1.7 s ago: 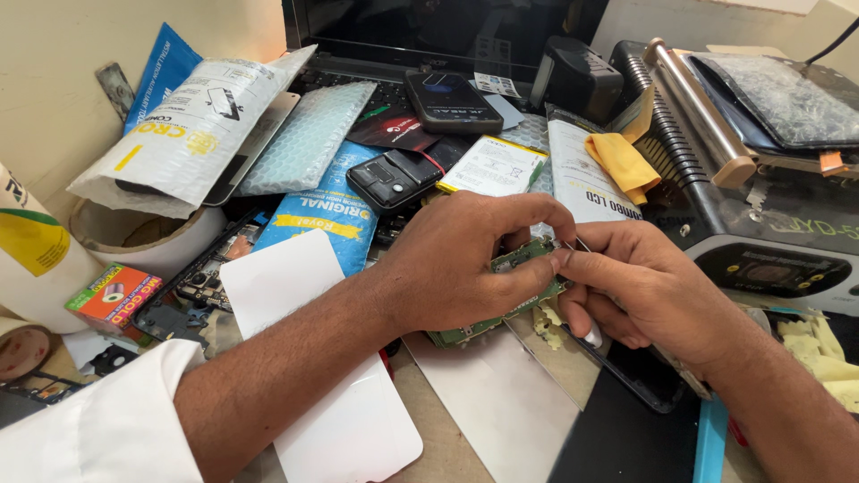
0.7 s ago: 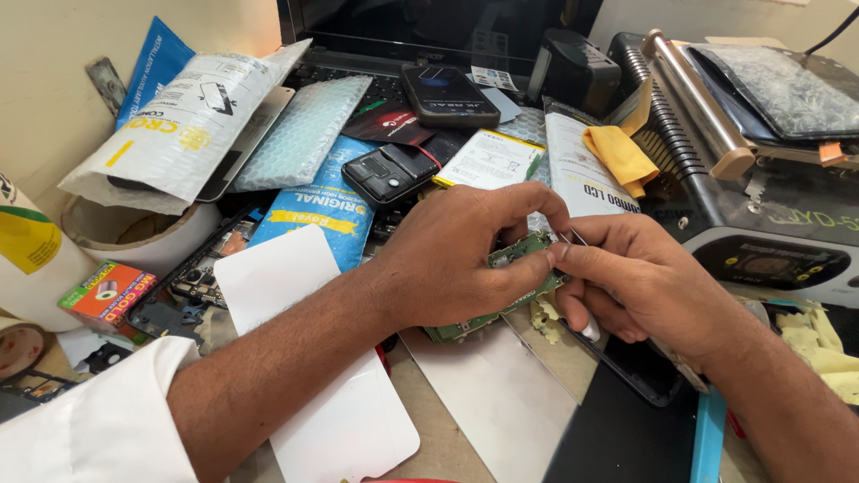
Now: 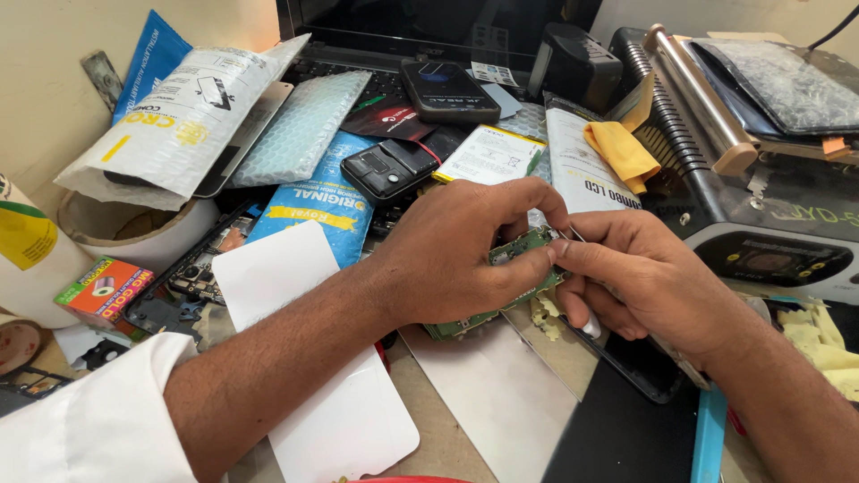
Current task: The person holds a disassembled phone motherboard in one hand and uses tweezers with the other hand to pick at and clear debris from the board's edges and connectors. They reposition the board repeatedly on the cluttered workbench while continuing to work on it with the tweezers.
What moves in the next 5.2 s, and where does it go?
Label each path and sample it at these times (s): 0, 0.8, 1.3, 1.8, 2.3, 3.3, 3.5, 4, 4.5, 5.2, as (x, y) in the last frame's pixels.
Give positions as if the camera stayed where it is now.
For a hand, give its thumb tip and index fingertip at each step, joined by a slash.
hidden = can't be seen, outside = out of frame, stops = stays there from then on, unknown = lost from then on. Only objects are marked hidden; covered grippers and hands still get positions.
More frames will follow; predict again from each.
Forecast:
left hand: (547, 256)/(554, 225) (543, 245)/(555, 216) (544, 243)/(554, 214) (546, 241)/(554, 214) (544, 240)/(555, 217) (537, 243)/(550, 225) stops
right hand: (557, 240)/(540, 273) (563, 237)/(552, 274) (569, 235)/(556, 268) (578, 230)/(565, 253) (575, 233)/(566, 254) (568, 241)/(570, 260) (568, 241)/(571, 262) (568, 242)/(569, 258) stops

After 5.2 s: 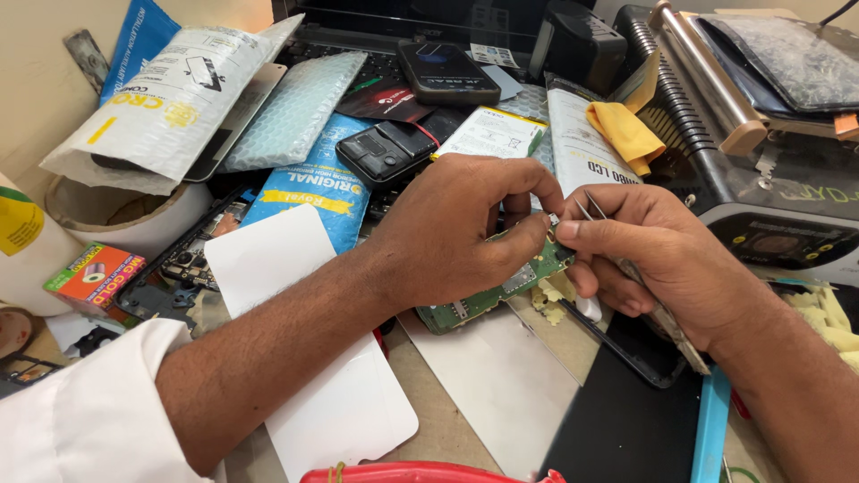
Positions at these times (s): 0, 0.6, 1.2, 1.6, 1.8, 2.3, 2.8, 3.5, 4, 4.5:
left hand: (538, 227)/(549, 212) (538, 227)/(547, 214) (535, 228)/(548, 217) (537, 228)/(548, 217) (537, 228)/(548, 217) (536, 229)/(546, 218) (538, 234)/(548, 215) (535, 233)/(544, 215) (536, 225)/(538, 204) (534, 222)/(535, 201)

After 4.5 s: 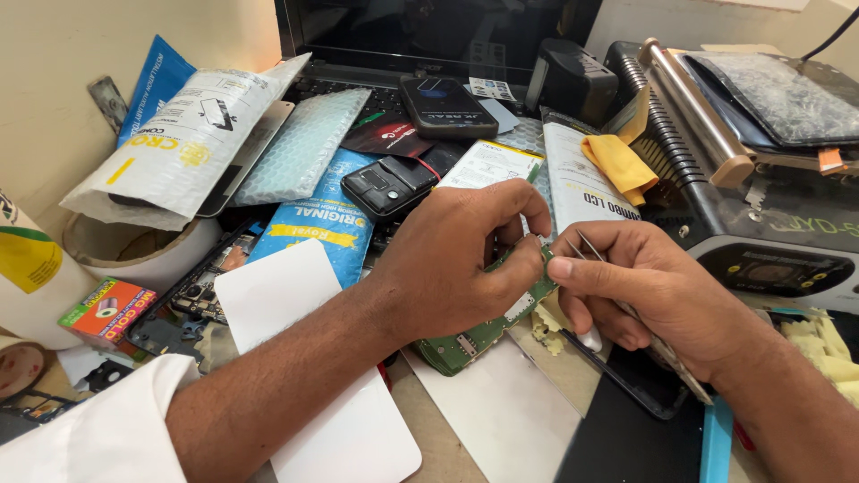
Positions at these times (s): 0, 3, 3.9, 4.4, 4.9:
green phone motherboard: (490, 313) hidden hidden (589, 276) (523, 317)

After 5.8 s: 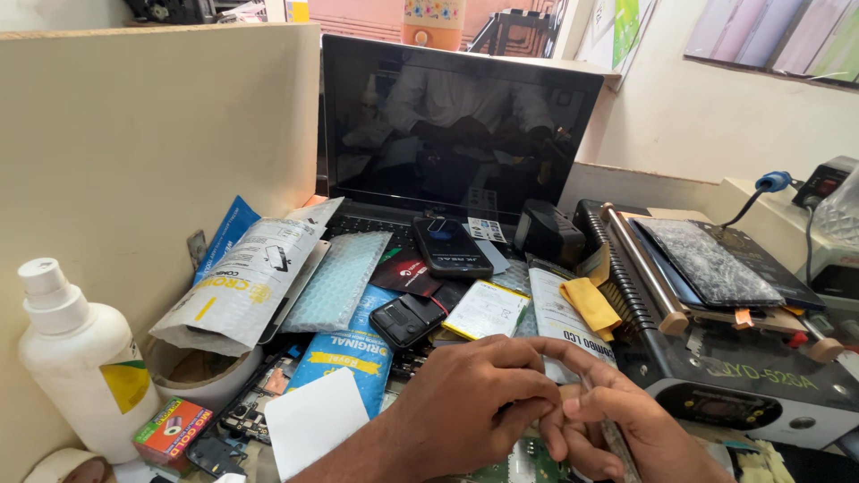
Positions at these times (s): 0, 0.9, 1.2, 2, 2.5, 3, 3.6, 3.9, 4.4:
metal tweezers: (613, 437) (612, 423) (606, 350) (563, 350) hidden hidden (592, 355) stops
left hand: (543, 409)/(549, 404) (542, 385)/(530, 370) (533, 365)/(520, 360) outside/(756, 463) unknown
right hand: (577, 392)/(533, 351) (617, 337)/(545, 343) (593, 377)/(555, 338) (542, 359)/(521, 345) unknown

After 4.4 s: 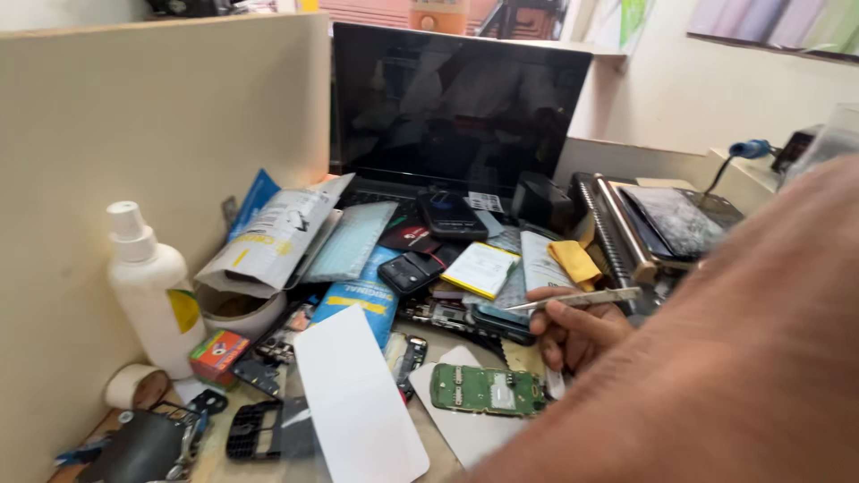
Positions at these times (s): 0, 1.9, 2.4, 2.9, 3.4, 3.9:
green phone motherboard: (489, 390) (491, 282) (497, 284) (499, 281) (507, 276) (504, 282)
metal tweezers: (574, 301) hidden (615, 302) (598, 289) (604, 298) (614, 295)
left hand: (654, 468)/(665, 382) (501, 253)/(504, 229) (508, 270)/(514, 241) (510, 286)/(506, 212) (505, 300)/(518, 217) (516, 293)/(522, 227)
right hand: (552, 306)/(529, 297) (566, 289)/(544, 284) (581, 316)/(566, 301) (582, 283)/(561, 298) (606, 286)/(575, 304) (604, 277)/(567, 274)

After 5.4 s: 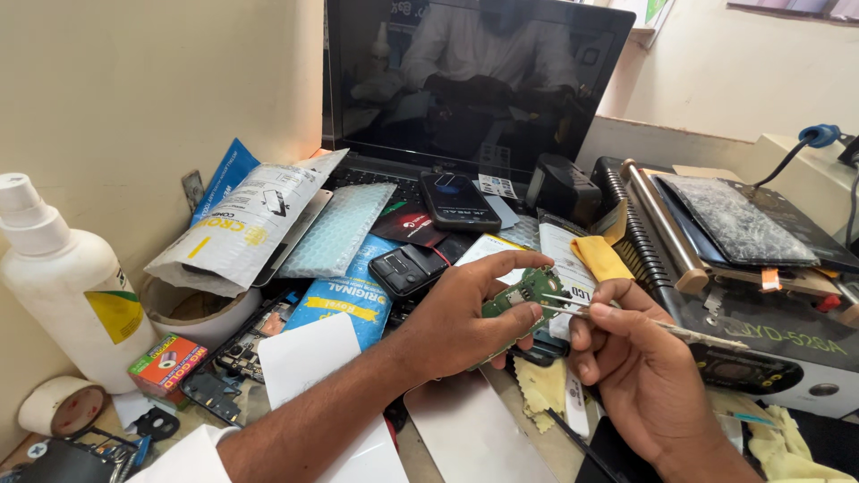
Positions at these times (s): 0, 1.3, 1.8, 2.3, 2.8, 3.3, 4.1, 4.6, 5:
green phone motherboard: (517, 305) (521, 310) (524, 308) (519, 308) (499, 304) (494, 320) (487, 312) (483, 287) (500, 341)
metal tweezers: (642, 323) hidden hidden hidden (608, 356) (610, 369) (640, 329) stops
left hand: (538, 313)/(550, 262) (540, 306)/(552, 260) (540, 312)/(554, 262) (537, 310)/(549, 257) (516, 289)/(526, 254) (515, 301)/(525, 266) (512, 302)/(521, 258) (499, 292)/(508, 241) (509, 338)/(538, 307)
right hand: (607, 308)/(599, 305) (744, 454)/(721, 460) unknown

